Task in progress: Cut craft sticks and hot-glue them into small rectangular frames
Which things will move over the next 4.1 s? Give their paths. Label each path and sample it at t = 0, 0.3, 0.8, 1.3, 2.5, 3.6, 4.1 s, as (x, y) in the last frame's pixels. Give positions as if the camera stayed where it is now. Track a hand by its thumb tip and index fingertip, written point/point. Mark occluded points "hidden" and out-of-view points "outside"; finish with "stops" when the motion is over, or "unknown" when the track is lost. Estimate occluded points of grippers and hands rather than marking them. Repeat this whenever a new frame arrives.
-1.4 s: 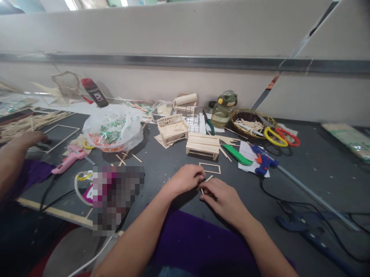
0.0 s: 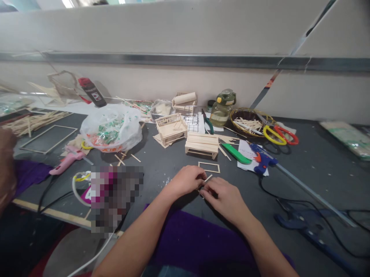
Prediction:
right hand: (204, 190)/(208, 195) (207, 188)/(213, 195) (203, 192)/(206, 196) (202, 192)/(205, 196) (223, 185)/(224, 187) (223, 185)/(220, 184) (223, 184)/(220, 185)

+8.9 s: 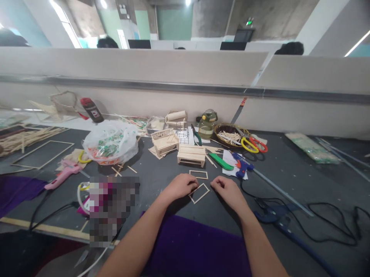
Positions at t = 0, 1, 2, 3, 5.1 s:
left hand: (195, 186)/(198, 190) (195, 184)/(195, 187) (194, 188)/(193, 188) (207, 200)/(205, 190) (194, 184)/(196, 186)
right hand: (213, 183)/(214, 189) (216, 185)/(215, 189) (225, 181)/(220, 181) (246, 174)/(241, 171) unknown

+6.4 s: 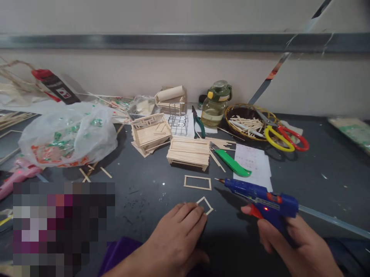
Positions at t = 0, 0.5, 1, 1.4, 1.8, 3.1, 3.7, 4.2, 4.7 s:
blue hot glue gun: (266, 202) (268, 202) (267, 203) (263, 203) (245, 210) stops
left hand: (212, 260)/(212, 218) (210, 257)/(209, 221) (208, 254)/(208, 223) (208, 254)/(208, 224) (208, 253)/(209, 223) (210, 257)/(208, 223) stops
right hand: (260, 223)/(252, 206) (261, 226)/(252, 208) (259, 226)/(251, 207) (257, 225)/(250, 209) (246, 227)/(244, 221) (245, 226)/(245, 222) (246, 227)/(243, 217) (246, 225)/(242, 214) (246, 224)/(242, 213)

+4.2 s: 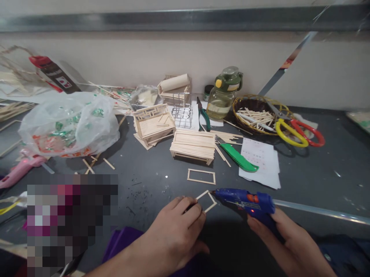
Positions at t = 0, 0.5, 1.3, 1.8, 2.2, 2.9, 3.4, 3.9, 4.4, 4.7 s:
blue hot glue gun: (251, 204) (250, 204) (273, 214) (262, 213) stops
right hand: (251, 220)/(247, 209) (251, 219)/(247, 208) (273, 231)/(268, 222) (264, 228)/(256, 212) (261, 229)/(253, 211) (262, 230)/(254, 212) (262, 229)/(257, 217) (262, 229)/(256, 216) (263, 227)/(260, 218) (264, 229)/(259, 218)

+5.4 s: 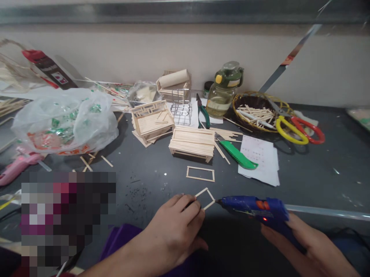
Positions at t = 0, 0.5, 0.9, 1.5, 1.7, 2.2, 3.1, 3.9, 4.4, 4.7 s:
small rectangular craft-stick frame: (202, 201) (203, 200) (203, 201) (202, 204) (201, 205) (200, 211) (201, 205) (199, 209) (200, 205) (201, 204)
blue hot glue gun: (262, 211) (262, 210) (262, 210) (308, 188) (299, 182) (293, 187) stops
left hand: (212, 247)/(209, 215) (211, 247)/(209, 215) (212, 246)/(209, 215) (213, 251)/(207, 221) (212, 255)/(206, 223) (210, 260)/(201, 231) (210, 256)/(202, 228) (197, 201)/(192, 202) (198, 199)/(194, 199) (196, 197)/(194, 199)
right hand: (263, 225)/(257, 211) (263, 226)/(256, 211) (263, 225)/(255, 209) (301, 203)/(295, 198) (291, 192)/(290, 187) (279, 204)/(273, 192) (211, 194)/(214, 200) (215, 193)/(216, 198) (210, 196)/(215, 202) (213, 195)/(214, 201)

